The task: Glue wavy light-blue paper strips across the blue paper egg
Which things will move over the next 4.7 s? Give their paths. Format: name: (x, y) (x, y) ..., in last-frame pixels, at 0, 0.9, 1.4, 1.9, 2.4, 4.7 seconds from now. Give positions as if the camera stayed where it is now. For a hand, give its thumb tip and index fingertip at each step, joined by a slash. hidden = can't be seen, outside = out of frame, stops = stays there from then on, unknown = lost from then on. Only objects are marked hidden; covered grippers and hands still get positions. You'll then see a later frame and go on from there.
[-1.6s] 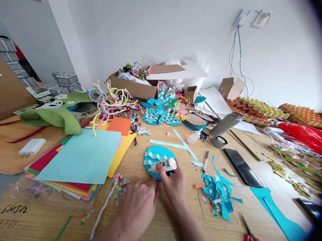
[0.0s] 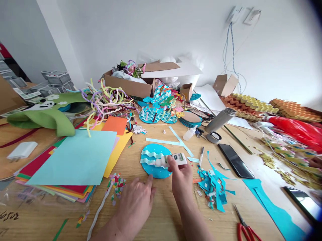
small white glue bottle: (174, 160) (183, 169) (182, 169) (174, 169) (172, 169) (200, 144)
left hand: (151, 187)/(152, 177) (154, 189)/(157, 179) stops
right hand: (169, 156)/(171, 162) (175, 165)/(180, 169) (173, 165)/(178, 170) (167, 167)/(170, 168) (164, 167)/(168, 168) (202, 146)/(199, 142)

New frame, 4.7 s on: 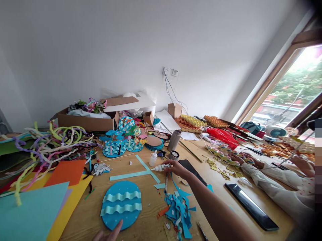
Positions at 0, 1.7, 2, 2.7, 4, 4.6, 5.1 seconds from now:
light-blue paper strip: (130, 175) (129, 175) (127, 175) outside (120, 232) (121, 226) (119, 222)
right hand: (163, 170)/(162, 166) (147, 173)/(147, 173) (148, 172)/(148, 174) outside (123, 223)/(123, 228) (119, 219)/(128, 224) (116, 217)/(123, 224)

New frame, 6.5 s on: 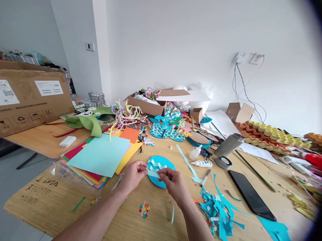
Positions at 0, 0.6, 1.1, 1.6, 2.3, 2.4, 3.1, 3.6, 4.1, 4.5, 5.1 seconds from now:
left hand: (149, 171)/(148, 168) (148, 172)/(149, 171) (148, 171)/(149, 171) (148, 171)/(149, 171) (147, 170)/(149, 169) (147, 170)/(149, 169) (145, 167)/(147, 163) (141, 172)/(148, 172) (141, 174)/(148, 172) (141, 175)/(148, 173) (141, 176)/(148, 178)

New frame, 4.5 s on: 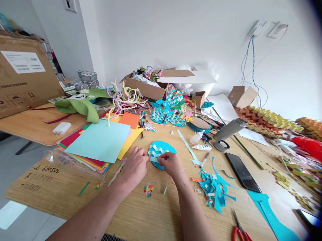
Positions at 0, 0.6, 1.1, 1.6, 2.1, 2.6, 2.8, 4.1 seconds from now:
light-blue paper strip: (159, 160) (159, 160) (158, 160) (157, 158) (158, 159) (158, 158) (159, 158) (167, 159)
left hand: (144, 160)/(150, 158) (144, 161)/(151, 163) (144, 161)/(151, 163) (145, 162)/(151, 164) (147, 163)/(150, 165) (146, 163)/(152, 164) (145, 162)/(152, 163) (144, 162)/(155, 152)
right hand: (160, 160)/(158, 161) (159, 159)/(158, 160) (158, 158)/(158, 160) (156, 152)/(157, 156) (157, 152)/(159, 156) (157, 153)/(158, 157) (158, 153)/(159, 157) (169, 143)/(161, 153)

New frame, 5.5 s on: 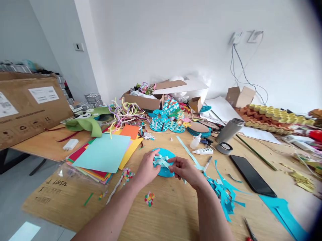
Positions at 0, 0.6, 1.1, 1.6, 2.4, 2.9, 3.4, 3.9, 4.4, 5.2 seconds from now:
light-blue paper strip: (169, 165) (167, 165) (168, 166) (171, 167) (177, 171) (178, 170) (177, 172) (174, 171) stops
left hand: (158, 166)/(160, 150) (156, 128)/(165, 132) (164, 168)/(168, 155) (165, 169)/(170, 159) (163, 162)/(166, 160) (164, 163)/(167, 162) (165, 162)/(168, 161) (165, 166)/(171, 150) (167, 166)/(170, 165) (167, 165)/(169, 165)
right hand: (168, 166)/(167, 163) (168, 167)/(166, 165) (168, 168)/(167, 167) (170, 167)/(170, 165) (180, 175)/(182, 173) (177, 172)/(181, 172) (179, 174)/(182, 174) (175, 173)/(179, 173) (176, 171)/(179, 173) (178, 170)/(181, 175)

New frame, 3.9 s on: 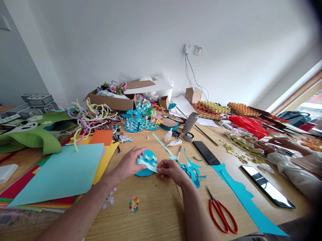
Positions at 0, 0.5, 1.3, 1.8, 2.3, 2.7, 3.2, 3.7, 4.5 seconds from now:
left hand: (145, 166)/(149, 149) (147, 165)/(150, 164) stops
right hand: (156, 170)/(158, 169) (156, 168)/(158, 168) (158, 166)/(161, 170) (156, 168)/(161, 176) (156, 170)/(160, 174) stops

